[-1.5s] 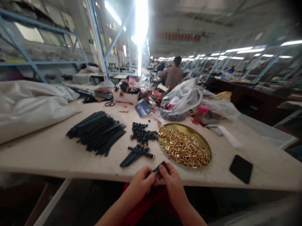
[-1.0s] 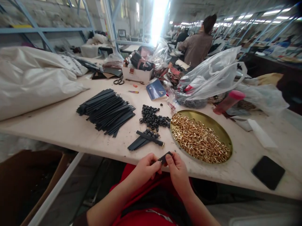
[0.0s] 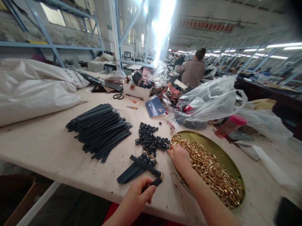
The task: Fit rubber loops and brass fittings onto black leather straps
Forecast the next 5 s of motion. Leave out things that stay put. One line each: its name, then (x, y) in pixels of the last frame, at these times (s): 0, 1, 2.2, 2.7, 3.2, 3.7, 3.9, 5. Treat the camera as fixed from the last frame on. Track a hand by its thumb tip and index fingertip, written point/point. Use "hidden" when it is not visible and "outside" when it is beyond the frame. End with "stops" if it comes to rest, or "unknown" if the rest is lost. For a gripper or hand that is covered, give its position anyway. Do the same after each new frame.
black leather strap: (154, 184) (149, 192) (154, 195) (156, 208) (159, 210) (155, 225) outside outside
black rubber loop: hidden hidden (159, 189) (162, 204) (162, 210) hidden hidden hidden
left hand: (155, 188)/(154, 192) (150, 194)/(148, 199) (156, 194)/(156, 204) (161, 212)/(163, 218) (156, 212)/(155, 205) outside/(154, 222) outside outside
right hand: (169, 151)/(170, 153) (159, 156)/(161, 157) (162, 189)/(162, 186) (165, 205)/(160, 199) (172, 202)/(163, 204) outside (165, 221)/(168, 225) outside

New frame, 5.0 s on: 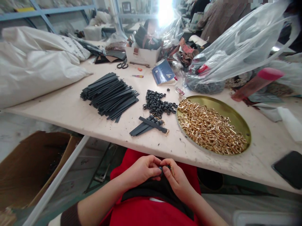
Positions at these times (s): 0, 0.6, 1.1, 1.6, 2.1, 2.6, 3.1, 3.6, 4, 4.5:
black leather strap: (160, 169) (158, 125) hidden hidden hidden hidden hidden hidden hidden hidden
bunch of buckled black straps: (148, 126) (154, 122) (131, 130) (24, 172) hidden hidden hidden hidden hidden hidden
black leather strap: hidden hidden hidden hidden hidden (133, 116) (146, 139) (132, 150) (134, 154) (153, 145)
black rubber loop: hidden hidden hidden (150, 120) (150, 120) (150, 120) (150, 120) (152, 125) (154, 130) (163, 140)
left hand: (164, 172)/(165, 168) (150, 129)/(152, 117) (123, 133)/(126, 128) (35, 164)/(32, 168) (126, 107)/(126, 108) (136, 109)/(134, 111) (142, 141)/(142, 139) (138, 135)/(143, 133) (143, 137)/(148, 138) (153, 146)/(152, 153)
right hand: (164, 168)/(161, 167) (163, 133)/(161, 126) unknown

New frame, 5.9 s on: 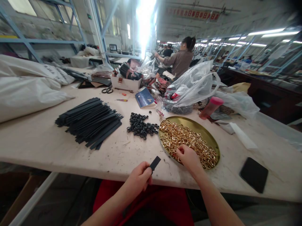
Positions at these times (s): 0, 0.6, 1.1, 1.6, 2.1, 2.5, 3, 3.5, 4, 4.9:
black leather strap: (153, 166) (150, 162) (148, 171) (150, 174) (149, 176) (141, 157) (141, 158) (143, 170) (142, 173) (148, 184)
brass buckle: hidden (158, 166) (148, 170) (147, 176) (145, 177) (145, 175) (145, 172) (145, 169) hidden hidden
black rubber loop: hidden hidden hidden hidden hidden hidden (148, 154) (149, 167) hidden hidden
left hand: (152, 168)/(152, 172) (150, 164)/(151, 172) (150, 174)/(151, 176) (149, 176)/(148, 182) (149, 181)/(142, 187) (140, 158)/(141, 161) (143, 156)/(142, 162) (146, 170)/(147, 165) (144, 173)/(140, 171) (149, 189)/(150, 186)
right hand: (177, 149)/(178, 154) (158, 165)/(157, 161) (151, 169)/(150, 168) (153, 169)/(152, 174) (146, 177)/(149, 180) (151, 134)/(151, 136) (150, 151)/(151, 153) (150, 165)/(148, 164) (146, 170)/(144, 175) (152, 181)/(152, 183)

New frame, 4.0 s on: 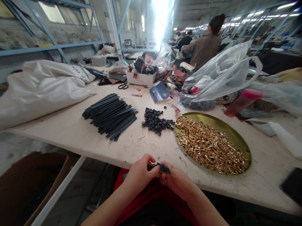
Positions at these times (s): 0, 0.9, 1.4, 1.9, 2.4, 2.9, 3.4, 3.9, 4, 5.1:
black leather strap: (157, 167) (163, 178) (162, 170) (160, 166) (159, 164) (153, 154) (142, 151) stops
black leather strap: hidden hidden hidden hidden hidden hidden hidden (149, 149) (155, 152) (155, 149)
left hand: (159, 167)/(155, 165) (165, 184)/(165, 181) (163, 175)/(163, 172) (160, 169)/(162, 165) (161, 167)/(159, 174) (152, 155)/(150, 162) (126, 126)/(128, 127) (144, 151)/(149, 154) (151, 153)/(151, 158) (153, 149)/(155, 151)
right hand: (162, 165)/(159, 169) (167, 176)/(167, 178) (164, 167)/(164, 169) (162, 161)/(162, 163) (163, 160)/(163, 163) (153, 150)/(153, 153) (162, 136)/(161, 135) (161, 138)/(159, 136) (166, 142)/(162, 141) (159, 147)/(160, 138)

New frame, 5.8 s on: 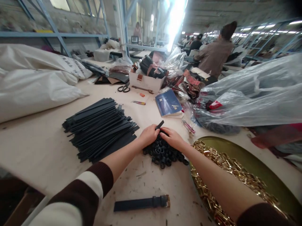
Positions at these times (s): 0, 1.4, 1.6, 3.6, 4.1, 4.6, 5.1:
black leather strap: (158, 127) outside outside outside outside outside outside
brass buckle: hidden hidden (204, 219) outside outside outside outside
pile of black rubber loops: (164, 151) (172, 178) stops
left hand: (159, 129)/(159, 127) outside outside unknown
right hand: (161, 133)/(159, 128) (208, 193)/(208, 196) outside/(201, 223) outside outside outside (198, 224)/(189, 225)

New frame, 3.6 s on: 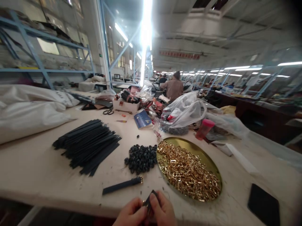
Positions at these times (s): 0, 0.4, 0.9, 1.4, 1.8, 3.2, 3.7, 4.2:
black leather strap: (149, 202) (148, 203) (149, 200) (145, 192) (142, 189) hidden hidden (144, 220)
brass buckle: (145, 205) (147, 208) (145, 201) (141, 194) hidden hidden hidden (149, 210)
right hand: (151, 193)/(149, 203) (152, 192)/(153, 202) (152, 196)/(152, 203) (153, 173)/(151, 180) (152, 166)/(150, 167) (176, 61)/(170, 75) (179, 65)/(162, 81) (147, 203)/(146, 203)

